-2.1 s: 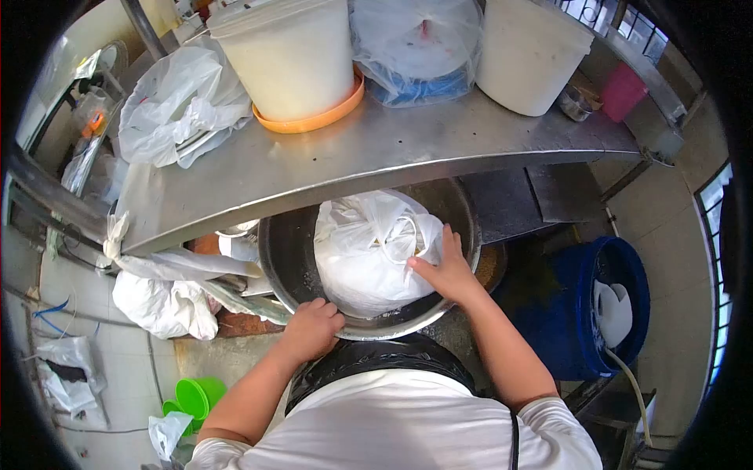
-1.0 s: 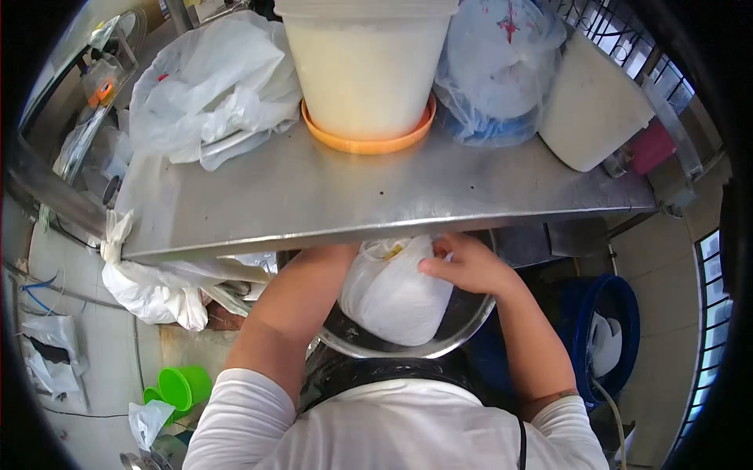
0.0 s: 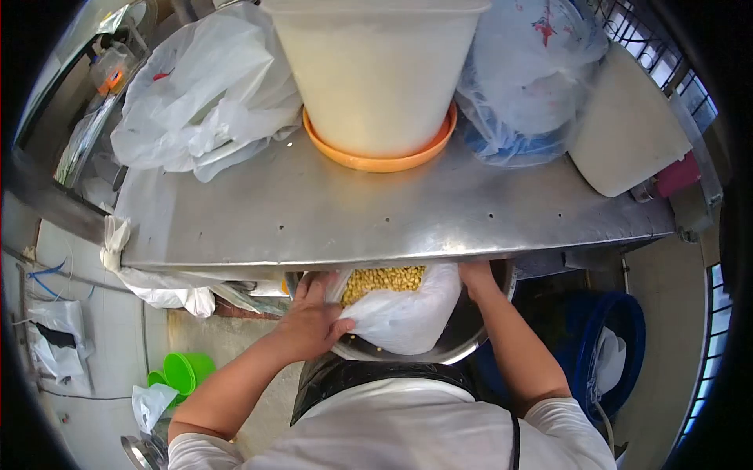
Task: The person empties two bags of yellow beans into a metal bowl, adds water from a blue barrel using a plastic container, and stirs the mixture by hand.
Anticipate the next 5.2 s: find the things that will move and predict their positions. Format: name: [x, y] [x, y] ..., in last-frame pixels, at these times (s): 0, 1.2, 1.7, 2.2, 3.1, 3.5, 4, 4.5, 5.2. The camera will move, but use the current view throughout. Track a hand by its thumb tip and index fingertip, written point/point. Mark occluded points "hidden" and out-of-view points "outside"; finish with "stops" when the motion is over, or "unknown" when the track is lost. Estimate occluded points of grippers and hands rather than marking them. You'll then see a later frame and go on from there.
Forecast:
white plastic bag (outer): [398, 308] [405, 271] [406, 264] [410, 277] [410, 277] [402, 280] [400, 283] [405, 297] [415, 299]
left hand: [353, 325]/[339, 317] [370, 274]/[349, 235] [361, 264]/[353, 241] [340, 211]/[339, 197] [370, 210]/[372, 199] [352, 206]/[351, 196] [336, 203]/[333, 188] [398, 201]/[385, 190] [439, 247]/[433, 229]
right hand: [448, 243]/[453, 231] [451, 224]/[467, 200] [456, 219]/[459, 207] [510, 181]/[490, 169] [481, 200]/[480, 191] [462, 214]/[461, 210] [516, 193]/[510, 192] [420, 237]/[440, 196] [441, 248]/[451, 215]

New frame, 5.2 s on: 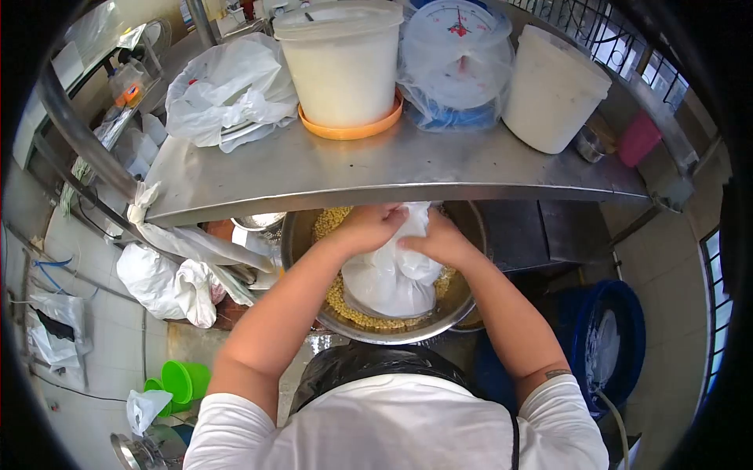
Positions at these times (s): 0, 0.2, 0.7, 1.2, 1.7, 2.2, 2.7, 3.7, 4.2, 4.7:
white plastic bag (outer): [392, 268] [416, 250] [406, 236] [412, 238] [408, 238] [414, 234] [396, 236] [397, 240] [399, 242] [399, 258]
left hand: [406, 213]/[403, 203] [394, 256]/[379, 235] [346, 181]/[348, 172] [373, 250]/[364, 233] [363, 206]/[364, 200] [357, 177]/[356, 165] [361, 235]/[359, 220] [364, 189]/[360, 180] [365, 219]/[362, 205] [355, 227]/[349, 219]
right hand: [414, 224]/[422, 197] [444, 196]/[453, 181] [457, 184]/[460, 173] [473, 175]/[471, 166] [466, 212]/[478, 180] [474, 191]/[482, 177] [424, 246]/[444, 201] [409, 210]/[415, 194] [419, 224]/[423, 207] [439, 270]/[441, 259]

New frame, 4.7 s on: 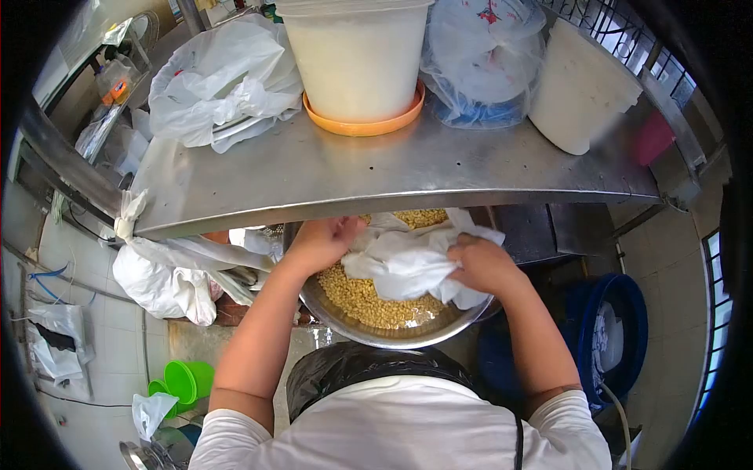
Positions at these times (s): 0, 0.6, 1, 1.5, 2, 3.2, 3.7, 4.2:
white plastic bag (outer): [414, 261] [421, 247] [411, 265] [423, 255] [418, 242] [439, 246] [453, 242] [445, 247]
left hand: [368, 229]/[359, 219] [363, 204]/[355, 188] [397, 224]/[397, 217] [395, 243]/[394, 222] [385, 204]/[380, 190] [374, 218]/[377, 198] [379, 228]/[381, 218] [410, 240]/[413, 215]
right hand: [454, 272]/[457, 260] [454, 253]/[455, 244] [421, 259]/[424, 239] [428, 254]/[445, 210] [445, 248]/[439, 225] [452, 231]/[452, 216] [468, 214]/[470, 187] [458, 225]/[455, 206]

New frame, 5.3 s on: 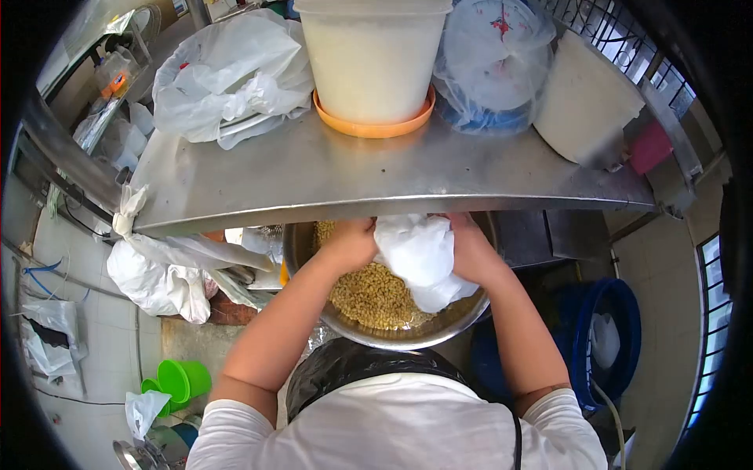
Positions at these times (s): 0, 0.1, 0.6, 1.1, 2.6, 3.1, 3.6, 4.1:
white plastic bag (outer): [421, 258] [424, 258] [408, 282] [424, 251] [459, 262] [450, 271] [487, 281] [478, 292]
white plastic bag (inner): hidden hidden hidden hidden hidden [380, 262] [359, 247] [367, 238]
left hand: [398, 229]/[394, 206] [379, 215]/[381, 196] [346, 277]/[362, 267] [381, 228]/[386, 214] [384, 243]/[385, 230] [362, 235]/[365, 216] [358, 203]/[351, 182] [351, 213]/[344, 195]
right hand: [428, 242]/[431, 213] [428, 250]/[429, 232] [443, 277]/[430, 269] [462, 252]/[450, 234] [474, 219]/[479, 200] [472, 273]/[466, 259] [484, 249]/[488, 225] [480, 294]/[481, 273]

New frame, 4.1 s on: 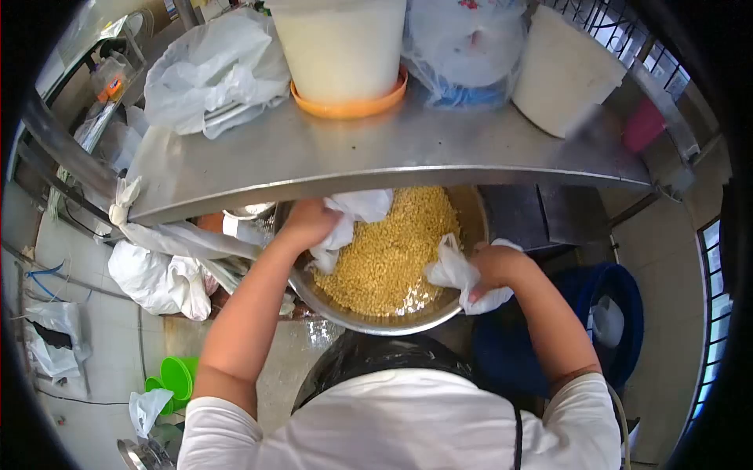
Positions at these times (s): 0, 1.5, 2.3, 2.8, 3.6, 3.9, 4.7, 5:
white plastic bag (outer): [468, 275] [444, 232] [427, 231] [475, 221] [441, 222] [453, 233] [454, 236] [508, 221]
white plastic bag (inner): [351, 220] [392, 242] [367, 250] [381, 231] [394, 227] stops
left hand: [336, 198]/[329, 181] [397, 233]/[385, 216] [371, 170]/[364, 158] [347, 206]/[332, 173] [412, 197]/[408, 187] [446, 204]/[441, 194] [458, 223]/[457, 197] [418, 219]/[406, 211]
right hand: [470, 276]/[471, 256] [454, 191]/[454, 174] [435, 216]/[436, 192] [500, 181]/[493, 174] [496, 190]/[498, 181] [465, 209]/[468, 185] [447, 236]/[460, 193] [514, 201]/[511, 185]

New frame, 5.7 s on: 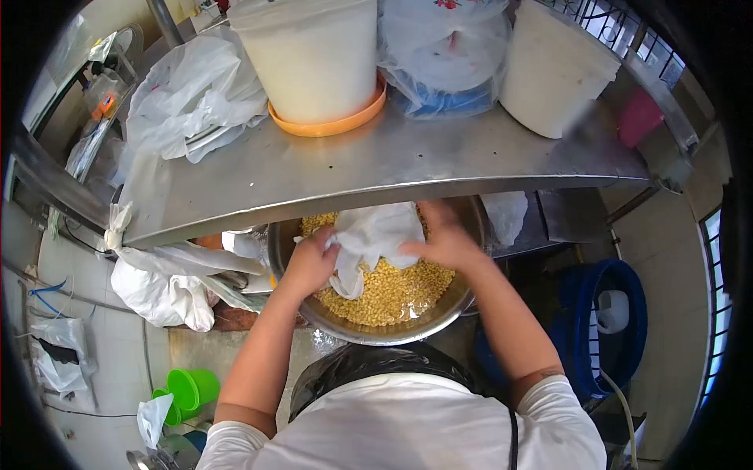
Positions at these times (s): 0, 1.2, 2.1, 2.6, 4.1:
white plastic bag (inner): [372, 239] [364, 233] [401, 238] [384, 238] [411, 230]
left hand: [340, 248]/[336, 231] [347, 216]/[342, 195] [371, 242]/[365, 232] [320, 212]/[319, 209] [352, 214]/[348, 200]
right hand: [410, 230]/[417, 189] [410, 210]/[424, 176] [430, 187]/[441, 165] [456, 203]/[467, 174] [440, 220]/[448, 197]

